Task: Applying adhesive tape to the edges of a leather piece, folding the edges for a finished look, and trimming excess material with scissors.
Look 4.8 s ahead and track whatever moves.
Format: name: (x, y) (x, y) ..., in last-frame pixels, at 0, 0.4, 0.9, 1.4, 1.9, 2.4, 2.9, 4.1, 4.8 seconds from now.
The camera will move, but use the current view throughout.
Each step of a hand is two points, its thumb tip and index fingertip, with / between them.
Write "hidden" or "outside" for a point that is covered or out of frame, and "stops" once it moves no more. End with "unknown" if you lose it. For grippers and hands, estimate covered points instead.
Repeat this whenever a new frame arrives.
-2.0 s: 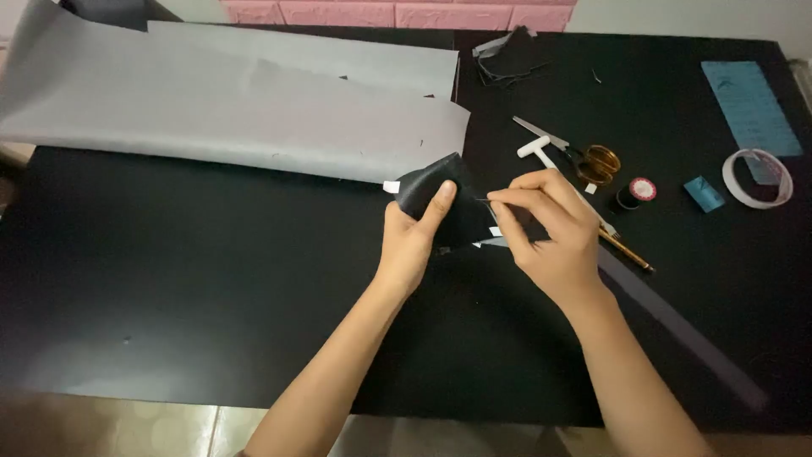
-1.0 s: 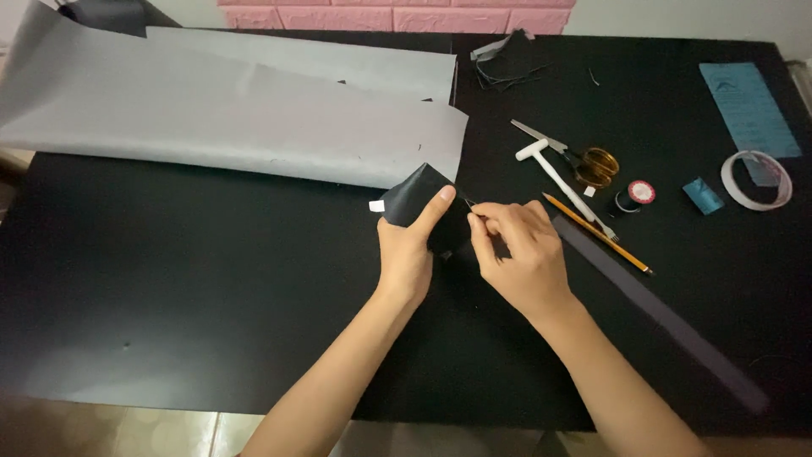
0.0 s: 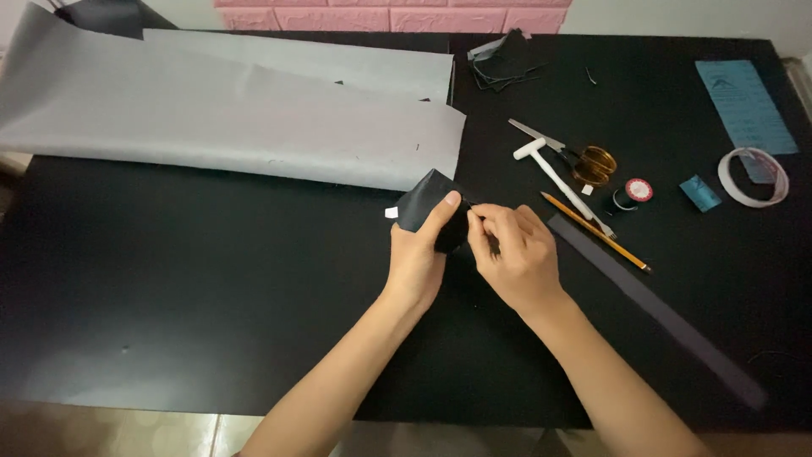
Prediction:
black leather piece with white tape tabs: (433, 208) (434, 209) (449, 217) (430, 207) (447, 213) (450, 213) (406, 188) (433, 211) (435, 212)
sewing needle with black thread: (467, 206) (468, 208) (473, 211) (461, 201) (479, 201) (489, 197) hidden (469, 206) (467, 208)
left hand: (459, 197)/(452, 204) (460, 202)/(453, 206) (472, 199)/(470, 207) (450, 199)/(440, 200) (470, 209)/(466, 204) (470, 216)/(465, 208) (428, 190)/(417, 186) (458, 204)/(446, 185) (458, 212)/(445, 187)
right hand: (474, 213)/(473, 216) (477, 211)/(474, 216) (481, 213)/(478, 214) (464, 207)/(467, 208) (481, 202)/(483, 207) (494, 198)/(491, 203) (639, 153)/(638, 159) (483, 202)/(478, 205) (489, 215)/(474, 214)

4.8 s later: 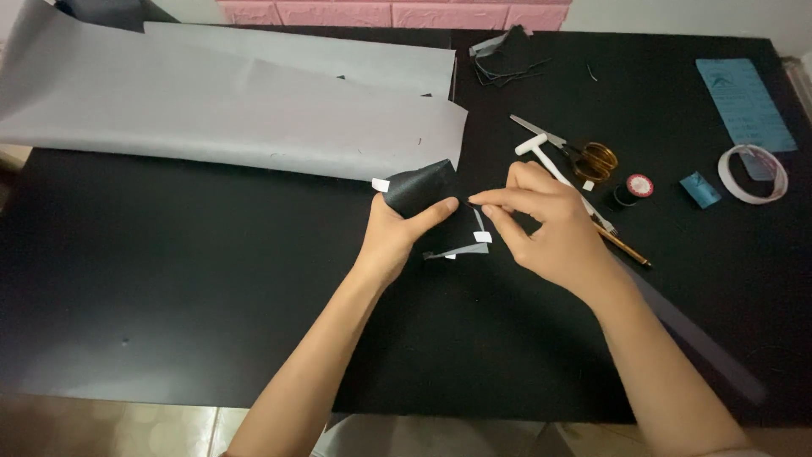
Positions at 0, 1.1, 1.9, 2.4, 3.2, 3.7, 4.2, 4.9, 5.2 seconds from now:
black leather piece with white tape tabs: (435, 206) (435, 207) (434, 206) (437, 209) (433, 211) (432, 212) (431, 213) (412, 196) (416, 198)
sewing needle with black thread: (467, 201) (468, 202) (466, 203) (470, 209) (460, 199) (463, 202) (457, 200) (463, 186) (465, 181)
left hand: (458, 205)/(445, 181) (455, 207)/(447, 191) (457, 209)/(450, 186) (461, 211)/(455, 191) (458, 197)/(447, 188) (463, 195)/(451, 190) (464, 200)/(450, 195) (428, 170)/(418, 180) (424, 165)/(420, 175)
right hand: (489, 207)/(474, 206) (486, 207)/(476, 205) (487, 209)/(475, 210) (485, 200)/(476, 206) (463, 189)/(459, 199) (466, 174)/(466, 200) (460, 182)/(466, 204) (498, 182)/(494, 194) (460, 227)/(448, 224)

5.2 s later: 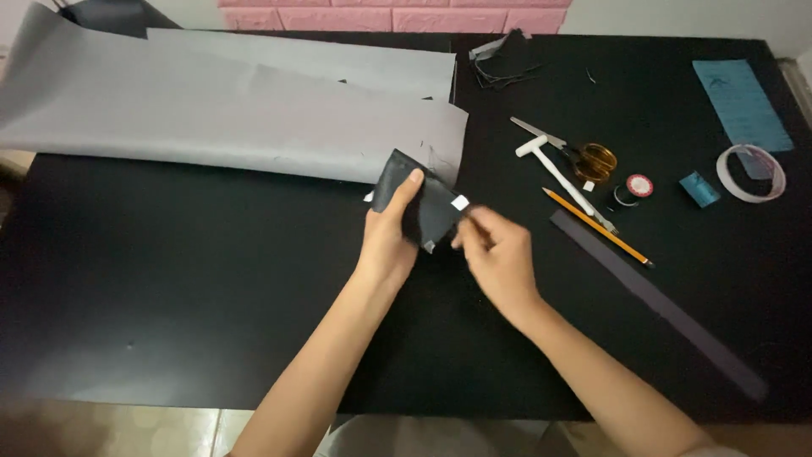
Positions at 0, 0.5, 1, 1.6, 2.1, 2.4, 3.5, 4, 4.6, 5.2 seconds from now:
black leather piece with white tape tabs: (419, 199) (450, 219) (453, 223) (443, 207) (442, 221) (441, 222) (464, 229) (450, 223) (466, 230) (420, 203)
sewing needle with black thread: (466, 183) (469, 176) (471, 178) (479, 167) hidden hidden hidden hidden hidden hidden
left hand: (426, 167)/(421, 177) (463, 193)/(453, 197) (472, 200)/(460, 200) (462, 194)/(446, 193) (461, 202)/(452, 200) (459, 196)/(449, 195) (475, 211)/(468, 207) (451, 196)/(447, 205) (470, 209)/(462, 207) (413, 169)/(414, 182)
right hand: (462, 228)/(450, 225) (461, 213)/(460, 202) (470, 210)/(468, 205) (479, 177)/(481, 167) (453, 182)/(464, 204) (455, 182)/(464, 202) (480, 226)/(479, 209) (468, 227)/(466, 205) (487, 233)/(494, 212) (500, 205)/(497, 202)

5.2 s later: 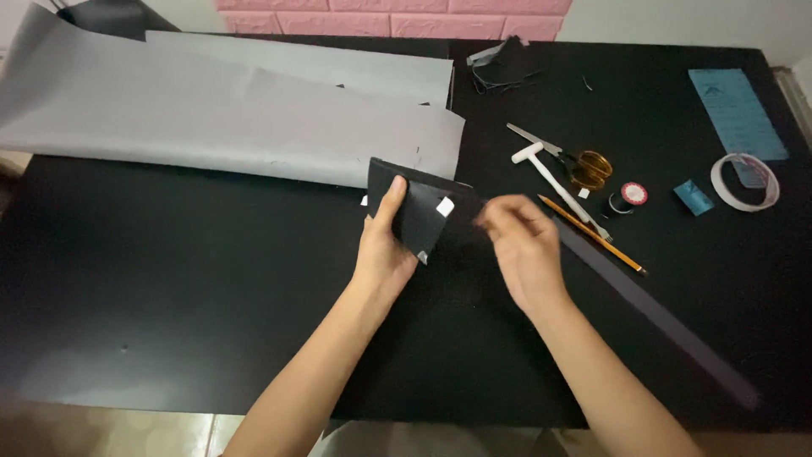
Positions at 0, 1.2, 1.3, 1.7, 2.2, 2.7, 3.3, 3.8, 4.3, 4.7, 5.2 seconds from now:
black leather piece with white tape tabs: (414, 208) (427, 218) (427, 221) (425, 218) (409, 206) (369, 186) (384, 187) (441, 220) (450, 231) (454, 233) (456, 237)
left hand: (407, 175)/(408, 187) (445, 198)/(431, 195) (449, 204)/(434, 199) (448, 204)/(436, 197) (423, 187)/(412, 191) (369, 163)/(359, 162) (379, 166)/(371, 155) (457, 206)/(444, 194) (467, 213)/(458, 195) (469, 216)/(462, 200) (471, 218)/(462, 202)
right hand: (494, 211)/(491, 208) (490, 217)/(488, 218) (492, 218)/(491, 219) (486, 221)/(482, 222) (525, 191)/(518, 193) (590, 172)/(584, 170) (585, 176)/(580, 171) (477, 231)/(476, 218) stops

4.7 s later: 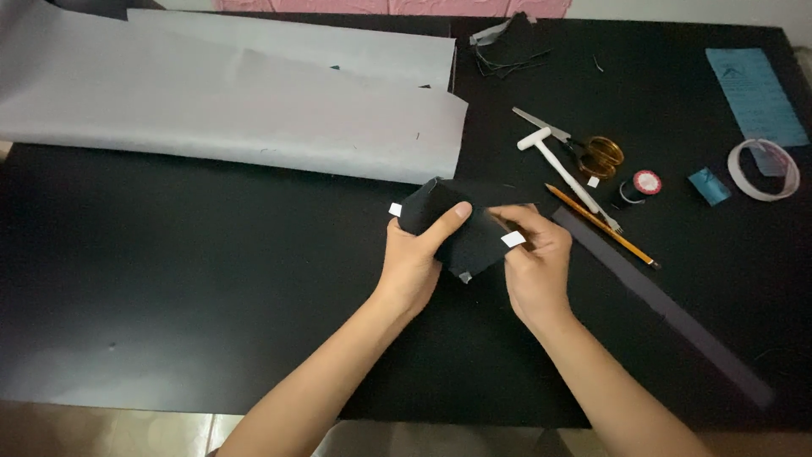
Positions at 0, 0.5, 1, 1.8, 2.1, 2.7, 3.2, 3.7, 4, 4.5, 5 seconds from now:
black leather piece with white tape tabs: (455, 228) (457, 232) (472, 240) (469, 234) (466, 234) (428, 192) (431, 202) (354, 164) (377, 171) (441, 213) (442, 213)
sewing needle with black thread: hidden hidden hidden hidden hidden (535, 157) (506, 190) (606, 166) (556, 184) (476, 212) (476, 213)
left hand: (472, 210)/(464, 193) (474, 212)/(465, 195) (480, 224)/(472, 205) (480, 219)/(472, 199) (473, 219)/(468, 204) (450, 166)/(436, 166) (457, 186)/(439, 183) (369, 149)/(329, 161) (389, 153)/(363, 152) (463, 209)/(452, 188) (464, 213)/(458, 186)
right hand: (480, 226)/(484, 214) (475, 225)/(479, 216) (490, 232)/(489, 228) (473, 239)/(490, 218) (477, 244)/(488, 211) (546, 165)/(540, 162) (526, 180)/(519, 191) (627, 136)/(629, 139) (652, 128)/(648, 134) (493, 218)/(485, 214) (493, 222)/(483, 215)

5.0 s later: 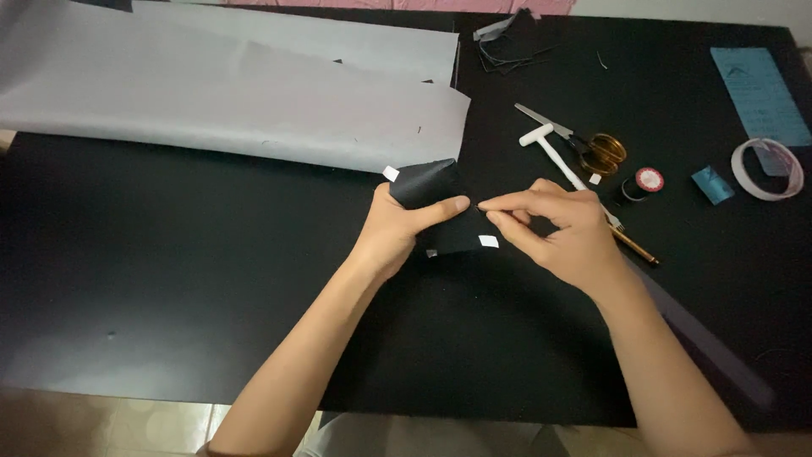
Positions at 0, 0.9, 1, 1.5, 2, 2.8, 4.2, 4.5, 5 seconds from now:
black leather piece with white tape tabs: (443, 207) (442, 202) (446, 205) (448, 210) (446, 214) (408, 179) (433, 187) (438, 199) (416, 186)
left hand: (465, 207)/(459, 180) (477, 209)/(465, 192) (475, 209)/(466, 197) (474, 211)/(464, 196) (481, 206)/(469, 190) (423, 160)/(418, 166) (432, 168)/(425, 170) (444, 175)/(435, 173) (420, 166)/(416, 159)
right hand: (494, 215)/(484, 209) (491, 211)/(481, 213) (490, 209)/(483, 211) (483, 212)/(487, 216) (488, 196)/(490, 206) (566, 153)/(552, 183) (525, 177)/(518, 173) (588, 142)/(577, 145) (641, 134)/(658, 133)

